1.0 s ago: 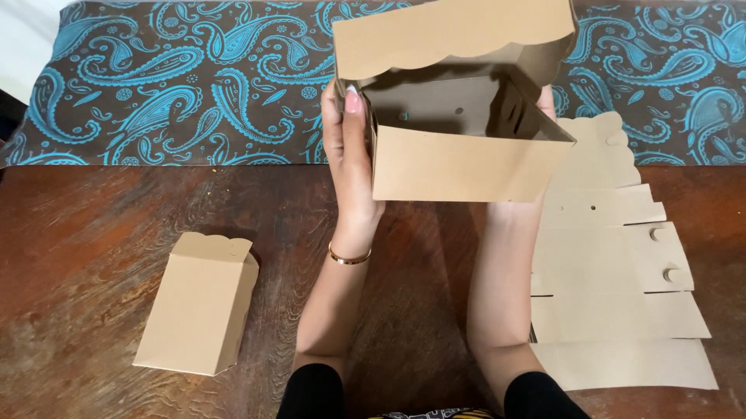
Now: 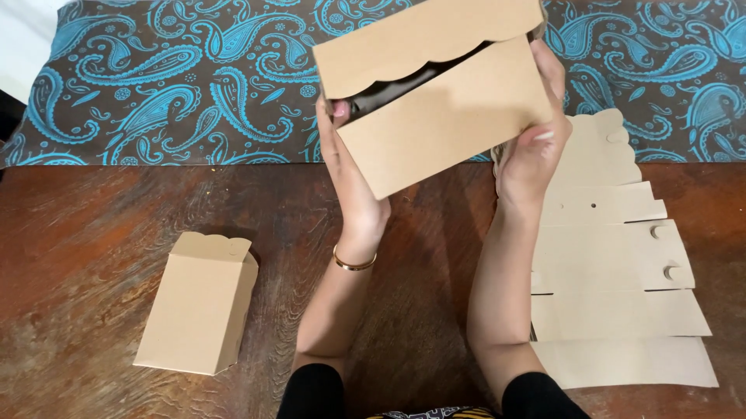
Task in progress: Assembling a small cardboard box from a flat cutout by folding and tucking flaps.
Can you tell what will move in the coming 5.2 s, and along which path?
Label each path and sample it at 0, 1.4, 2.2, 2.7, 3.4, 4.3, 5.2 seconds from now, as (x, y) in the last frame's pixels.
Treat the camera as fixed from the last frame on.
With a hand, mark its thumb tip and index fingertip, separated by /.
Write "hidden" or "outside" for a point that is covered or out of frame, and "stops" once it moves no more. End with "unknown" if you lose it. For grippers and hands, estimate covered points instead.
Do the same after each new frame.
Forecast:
brown cardboard box with scalloped lid: (434, 93) (466, 111) (474, 105) (441, 101) (443, 104) (442, 107) (433, 109)
left hand: (339, 113)/(332, 83) (409, 145)/(383, 94) (464, 229)/(379, 97) (390, 131)/(328, 74) (390, 125)/(351, 83) (399, 130)/(359, 106) (388, 129)/(355, 94)
right hand: (548, 135)/(514, 57) (586, 99)/(532, 52) (555, 130)/(539, 75) (497, 122)/(519, 81) (494, 107)/(516, 60) (537, 85)/(530, 57) (512, 96)/(521, 59)

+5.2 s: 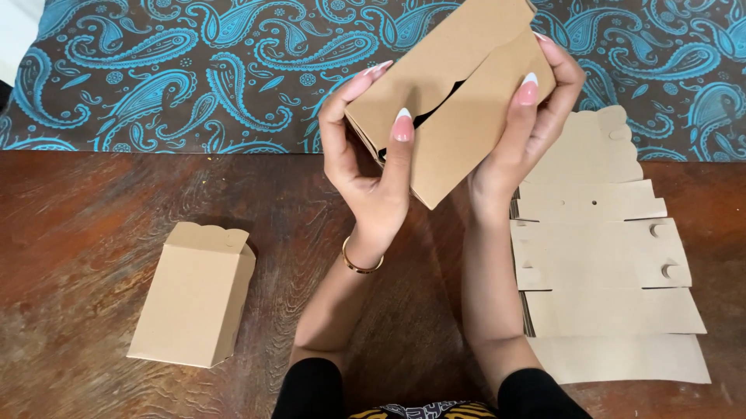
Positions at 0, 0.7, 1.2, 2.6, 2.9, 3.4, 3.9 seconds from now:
brown cardboard box with scalloped lid: (446, 99) (468, 101) (472, 103) (488, 108) (494, 110) (507, 120) (508, 123)
left hand: (399, 118)/(365, 80) (442, 129)/(398, 91) (447, 140)/(397, 96) (486, 154)/(446, 119) (511, 163)/(472, 113) (505, 161)/(486, 87) (489, 164)/(483, 89)
right hand: (530, 86)/(539, 48) (520, 78)/(549, 61) (513, 80)/(551, 65) (550, 87)/(577, 89) (557, 102)/(593, 96) (577, 118)/(620, 105) (580, 122)/(622, 110)

